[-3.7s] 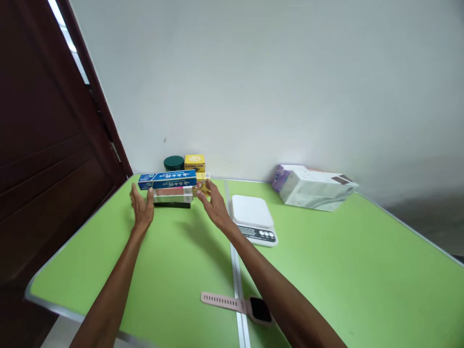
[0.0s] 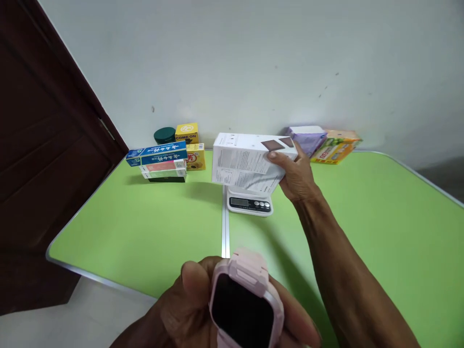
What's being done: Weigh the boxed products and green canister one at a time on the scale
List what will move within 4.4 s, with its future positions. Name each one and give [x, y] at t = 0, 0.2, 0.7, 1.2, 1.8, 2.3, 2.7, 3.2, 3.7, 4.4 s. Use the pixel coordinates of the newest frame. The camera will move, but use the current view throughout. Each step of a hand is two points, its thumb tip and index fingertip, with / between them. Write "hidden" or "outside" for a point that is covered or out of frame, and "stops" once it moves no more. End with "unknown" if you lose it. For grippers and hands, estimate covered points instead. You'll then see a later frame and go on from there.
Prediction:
white box with brown squares: [252, 163] [214, 177] [155, 189] [157, 179] stops
pink smartwatch: [244, 308] [222, 303] [216, 283] [261, 272] [348, 203] [359, 194] [367, 234] [331, 304] [308, 294] [262, 281]
orange tissue pack: [335, 147] [335, 147] [335, 147] [335, 147] [344, 142] [347, 142] [355, 164] [355, 198] [357, 198] [254, 170]
left hand: [185, 250]/[308, 338] [168, 253]/[271, 319] [185, 271]/[238, 285] [220, 252]/[282, 268] [325, 177]/[373, 209] [345, 169]/[368, 197] [355, 196]/[388, 229] [296, 282]/[371, 307] [338, 292]/[316, 307] [273, 271]/[256, 260]
right hand: [262, 154]/[272, 144] [225, 171]/[233, 159] [160, 182]/[168, 172] [182, 186]/[193, 157] [320, 146]/[365, 141] [330, 135]/[359, 125] [333, 163]/[381, 153] [333, 197]/[389, 189] [333, 198]/[378, 201] [240, 174]/[264, 170]

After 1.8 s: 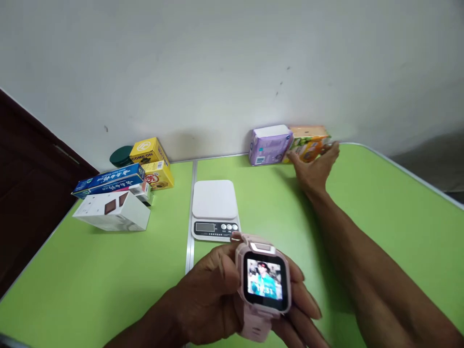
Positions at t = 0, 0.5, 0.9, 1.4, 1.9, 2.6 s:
pink smartwatch: [265, 281] [282, 251] outside hidden outside [221, 345]
orange tissue pack: [309, 143] [310, 143] [322, 168] [322, 218] [325, 218] [207, 195]
left hand: [220, 258]/[301, 286] [243, 246]/[306, 250] [222, 335]/[313, 335] unknown
right hand: [284, 151]/[330, 140] [291, 139]/[319, 124] [298, 170]/[346, 155] [295, 218]/[355, 202] [296, 220]/[346, 217] [191, 202]/[219, 193]

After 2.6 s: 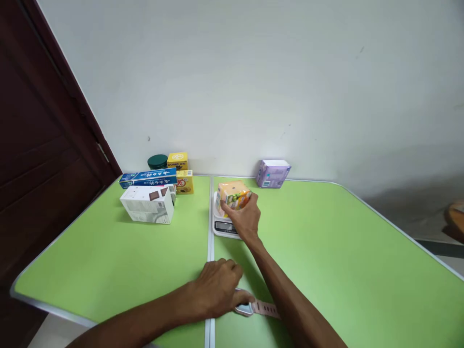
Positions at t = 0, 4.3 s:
orange tissue pack: [234, 196] [132, 222]
left hand: [253, 295]/[239, 286] [210, 213]/[197, 195]
right hand: [222, 200]/[243, 197] [277, 209]/[271, 204]

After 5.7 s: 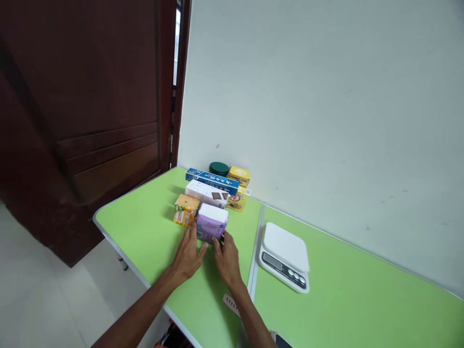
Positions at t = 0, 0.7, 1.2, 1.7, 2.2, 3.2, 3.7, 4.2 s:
orange tissue pack: [186, 210] [186, 209] [173, 216] [232, 237] [299, 235] [301, 232] [372, 256] [371, 255]
left hand: [206, 243]/[196, 219] [180, 197]/[174, 191] [176, 226]/[171, 210] [242, 256]/[230, 228] [307, 245]/[295, 226] [305, 245]/[284, 219] [399, 284]/[346, 238] [412, 278]/[343, 238]
right hand: [214, 235]/[216, 228] [184, 242]/[191, 229] [173, 241]/[187, 221] [249, 259]/[253, 244] [316, 246]/[311, 241] [315, 254]/[318, 239] [399, 284]/[392, 268] [361, 263]/[372, 261]

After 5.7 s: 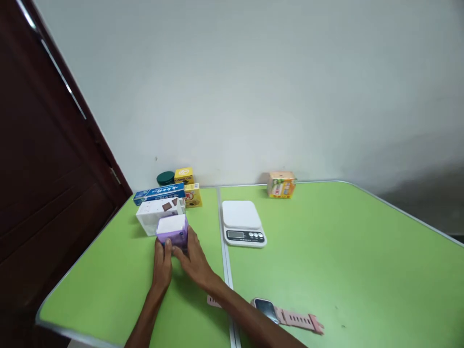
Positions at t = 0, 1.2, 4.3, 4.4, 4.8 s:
white box with brown squares: [159, 212] [159, 212] [175, 219] [179, 217] [237, 201]
purple and white tissue pack: [173, 233] [312, 178] stops
left hand: [168, 238]/[167, 230] [208, 217]/[201, 210] [173, 231]/[162, 232] [178, 229]/[166, 227] [229, 212]/[215, 203]
right hand: [175, 249]/[187, 221] [276, 217]/[280, 211] unknown

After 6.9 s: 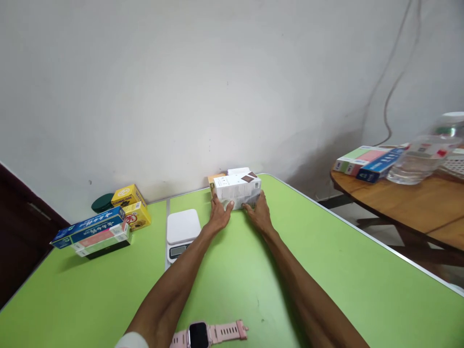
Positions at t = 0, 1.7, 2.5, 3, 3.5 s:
blue toothpaste box: [89, 227] [117, 215] [180, 224] [178, 225] [246, 222]
left hand: [233, 202]/[214, 189] [85, 240]/[80, 227] [138, 240]/[133, 233] [156, 250]/[149, 231] [233, 253]/[207, 225]
right hand: [241, 200]/[254, 187] [128, 209]/[149, 192] [212, 216]/[206, 216] [203, 220]/[202, 214] [271, 216]/[272, 212]

